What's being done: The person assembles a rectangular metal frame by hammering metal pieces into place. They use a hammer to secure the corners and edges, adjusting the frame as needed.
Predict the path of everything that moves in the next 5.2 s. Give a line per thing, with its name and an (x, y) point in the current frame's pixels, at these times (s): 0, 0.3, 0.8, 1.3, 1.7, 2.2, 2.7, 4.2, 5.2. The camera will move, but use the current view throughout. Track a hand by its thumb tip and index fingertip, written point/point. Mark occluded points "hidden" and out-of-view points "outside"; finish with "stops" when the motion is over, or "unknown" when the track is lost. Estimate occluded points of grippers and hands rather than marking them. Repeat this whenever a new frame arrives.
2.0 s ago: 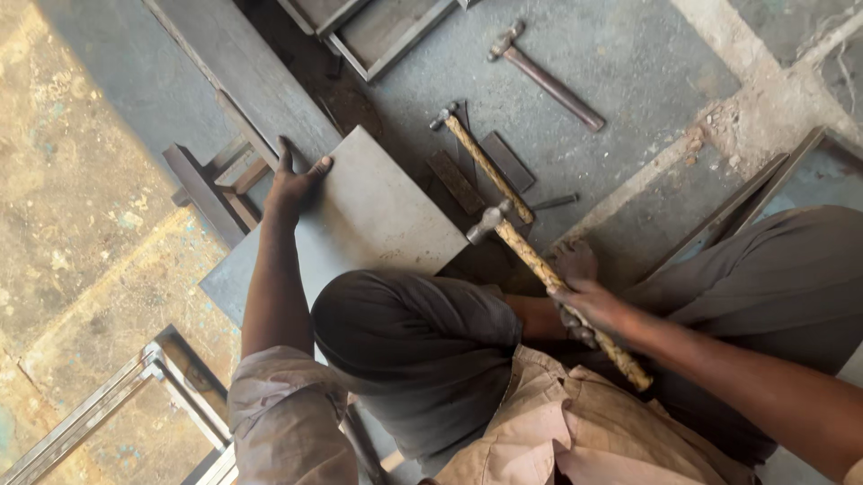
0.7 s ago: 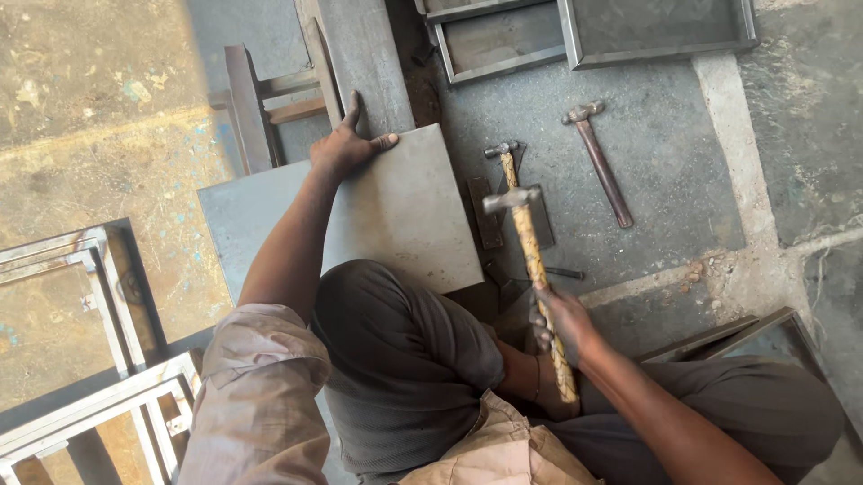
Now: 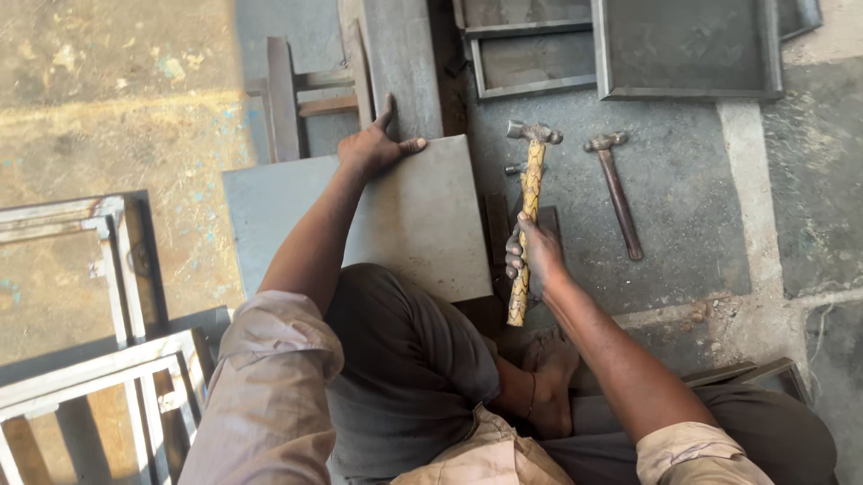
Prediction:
rectangular sheet-metal tray: (361, 236) (362, 238) (356, 241) (365, 188) (359, 219) (335, 255) (315, 194) (291, 205) (291, 205)
large hammer with yellow patterned handle: (529, 216) (523, 215) (585, 310) (639, 344) (653, 376) (546, 416) (534, 393) stops
left hand: (426, 149)/(385, 95) (425, 151)/(385, 98) (423, 142)/(390, 138) (422, 242)/(416, 209) (394, 258)/(388, 242) (236, 225)/(216, 195) (397, 218)/(398, 204) (391, 226)/(392, 196) (435, 238)/(409, 196)
right hand: (522, 220)/(519, 240) (518, 212)/(517, 230) (574, 285)/(572, 299) (621, 326)/(617, 338) (626, 338)/(622, 349) (527, 402)/(531, 397) (505, 258)/(520, 243) (509, 262)/(524, 256) (500, 231)/(496, 210)

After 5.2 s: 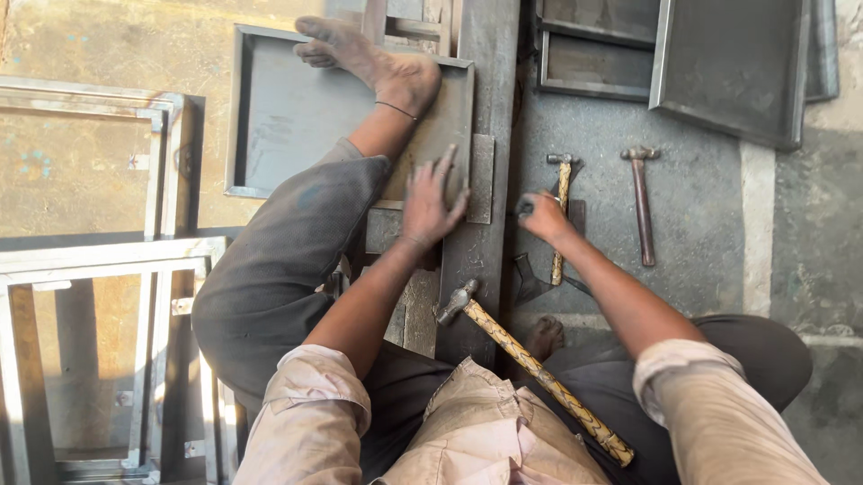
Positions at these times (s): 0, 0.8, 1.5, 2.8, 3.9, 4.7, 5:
large hammer with yellow patterned handle: (539, 375) (578, 350) (632, 341) (614, 38) (631, 71) outside (620, 126)
short steel punch block: (526, 207) (496, 124) (523, 133) (518, 119) (523, 131) (510, 140) (516, 164)
left hand: (472, 202)/(462, 152) (506, 131)/(496, 121) (530, 149)/(511, 129) (525, 120)/(520, 117) (528, 123)/(522, 121) (526, 153)/(516, 153) (525, 158)/(509, 151)
right hand: (522, 220)/(522, 200) (579, 351)/(585, 305) (539, 309)/(540, 310) (677, 96)/(720, 79) (696, 133)/(744, 120) outside (677, 184)/(718, 168)

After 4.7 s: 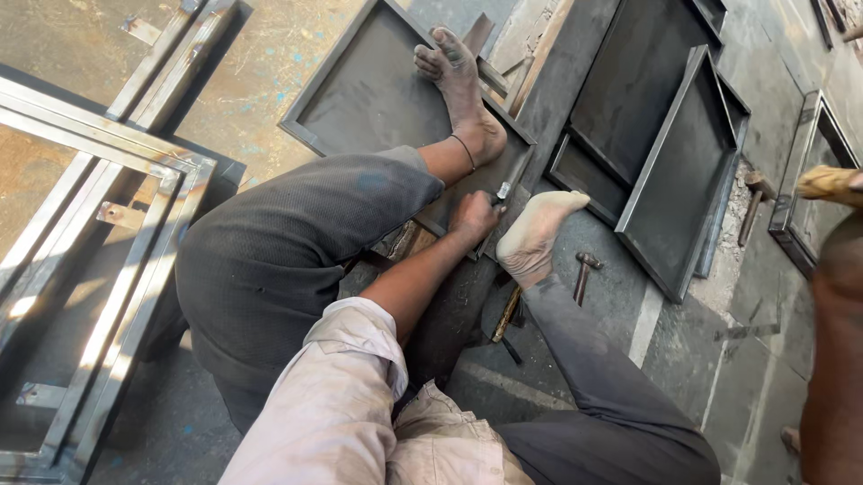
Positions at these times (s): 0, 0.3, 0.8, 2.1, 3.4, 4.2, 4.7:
rectangular sheet-metal tray: (405, 124) (405, 124) (405, 124) (405, 124) (405, 124) (500, 144) (475, 153)
large hammer with yellow patterned handle: (836, 186) (619, 208) (576, 223) (602, 266) (515, 326) (437, 236) (457, 236)
short steel punch block: (500, 195) (498, 213) (502, 192) (468, 255) hidden (499, 252) (499, 252)
wide flared steel chisel: (486, 366) (486, 366) (486, 366) (486, 366) (490, 179) (449, 317) (449, 317)
left hand: (510, 210)/(499, 208) (508, 214)/(494, 204) (499, 223)/(478, 208) (503, 164)/(486, 166) (477, 190)/(481, 172) (428, 225)/(425, 216) (411, 242)/(416, 231)
right hand: (805, 217)/(780, 220) (632, 268)/(655, 268) (592, 300)/(606, 291) (609, 306)/(632, 293) (483, 318)/(480, 326) (427, 235)/(433, 205) (448, 225)/(447, 216)

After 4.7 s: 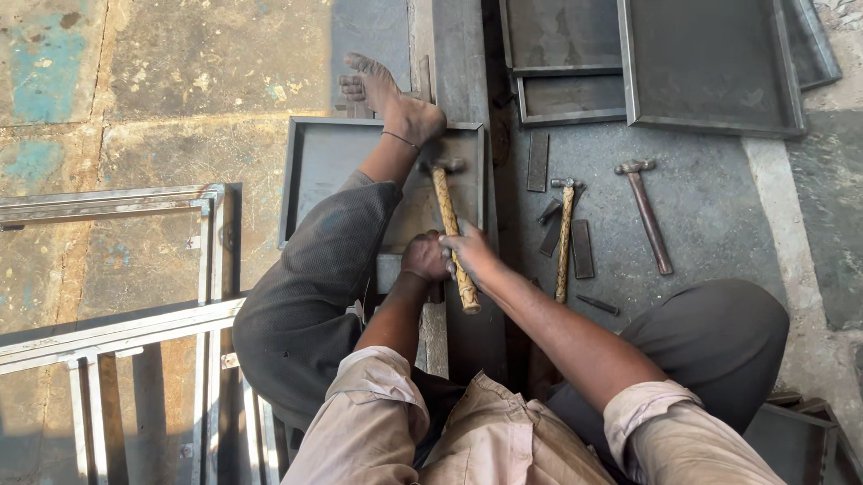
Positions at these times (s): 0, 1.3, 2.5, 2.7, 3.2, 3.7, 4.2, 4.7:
rectangular sheet-metal tray: (384, 186) (374, 165) (376, 158) (378, 152) (379, 144) (399, 180) (415, 222) (407, 202)
large hammer with yellow patterned handle: (454, 236) (508, 142) (520, 213) (524, 234) (517, 247) (557, 284) (547, 267) (482, 279)
left hand: (444, 254)/(444, 242) (442, 239)/(447, 230) (454, 236)/(447, 220) (460, 235)/(448, 215) (465, 246)/(445, 223) (458, 261)/(436, 261) (467, 298)/(462, 296) (465, 281)/(457, 278)
right hand: (438, 235)/(438, 225) (507, 159)/(524, 160) (521, 230)/(537, 222) (524, 249)/(540, 239) (517, 272)/(532, 265) (541, 270)/(544, 276) (533, 264)/(537, 268) (479, 295)/(481, 259)

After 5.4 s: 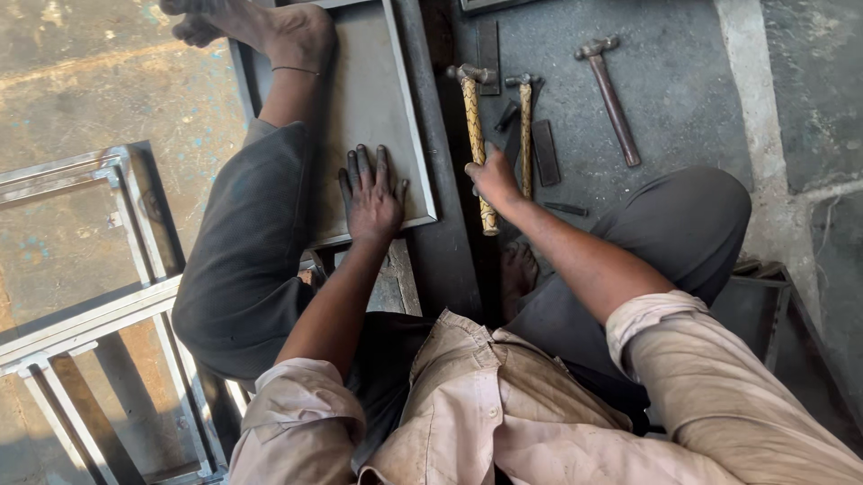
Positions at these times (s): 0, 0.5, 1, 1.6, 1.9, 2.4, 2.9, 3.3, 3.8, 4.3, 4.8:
small hammer with yellow handle: (526, 139) (526, 139) (520, 132) (507, 98) stops
long flat steel strip with hooked end: (518, 128) (529, 128) (539, 120) (535, 132) (550, 77) (449, 28) (475, 7) (480, 21) (481, 23) (484, 32) (484, 51)
left hand: (408, 180)/(383, 147) (412, 183)/(389, 146) (417, 182)/(393, 147) (417, 186)/(395, 149) (420, 185)/(398, 149) (421, 190)/(398, 154) (423, 193)/(402, 158) stops
right hand: (470, 168)/(476, 155) (517, 159)/(533, 156) (509, 174)/(523, 159) (525, 147)/(533, 150) (545, 101)/(545, 106) (417, 28)/(442, 27) (438, 15)/(455, 17) (440, 9)/(467, 27) (434, 27)/(464, 35) (428, 34)/(459, 42) (439, 57)/(467, 63)

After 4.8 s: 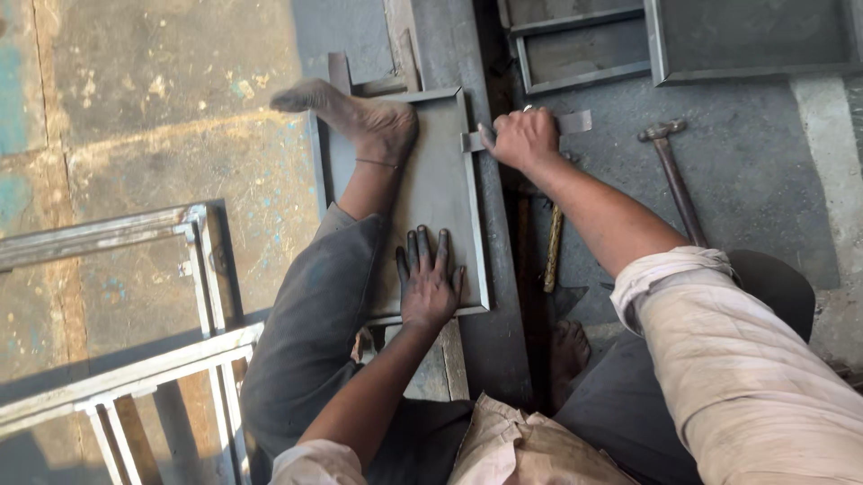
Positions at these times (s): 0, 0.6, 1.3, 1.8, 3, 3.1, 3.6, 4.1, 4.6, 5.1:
long flat steel strip with hooked end: (527, 132) (526, 147) (533, 170) (549, 180) (540, 231) (547, 223) (548, 225) (551, 256) (550, 296) (547, 260)
left hand: (464, 276)/(443, 238) (464, 272)/(443, 236) (467, 257)/(448, 222) (466, 256)/(452, 220) (460, 247)/(446, 213) (459, 245)/(447, 211) (457, 247)/(446, 213) (456, 247)/(450, 214) (457, 252)/(449, 217) (451, 252)/(447, 215)
right hand: (482, 136)/(509, 141) (479, 156)/(507, 160) (495, 169)/(523, 174) (495, 184)/(525, 187) (499, 228)/(533, 228) (498, 233)/(534, 234) (500, 246)/(532, 243) (503, 267)/(535, 262) (501, 273)/(530, 265) (500, 278)/(532, 271)

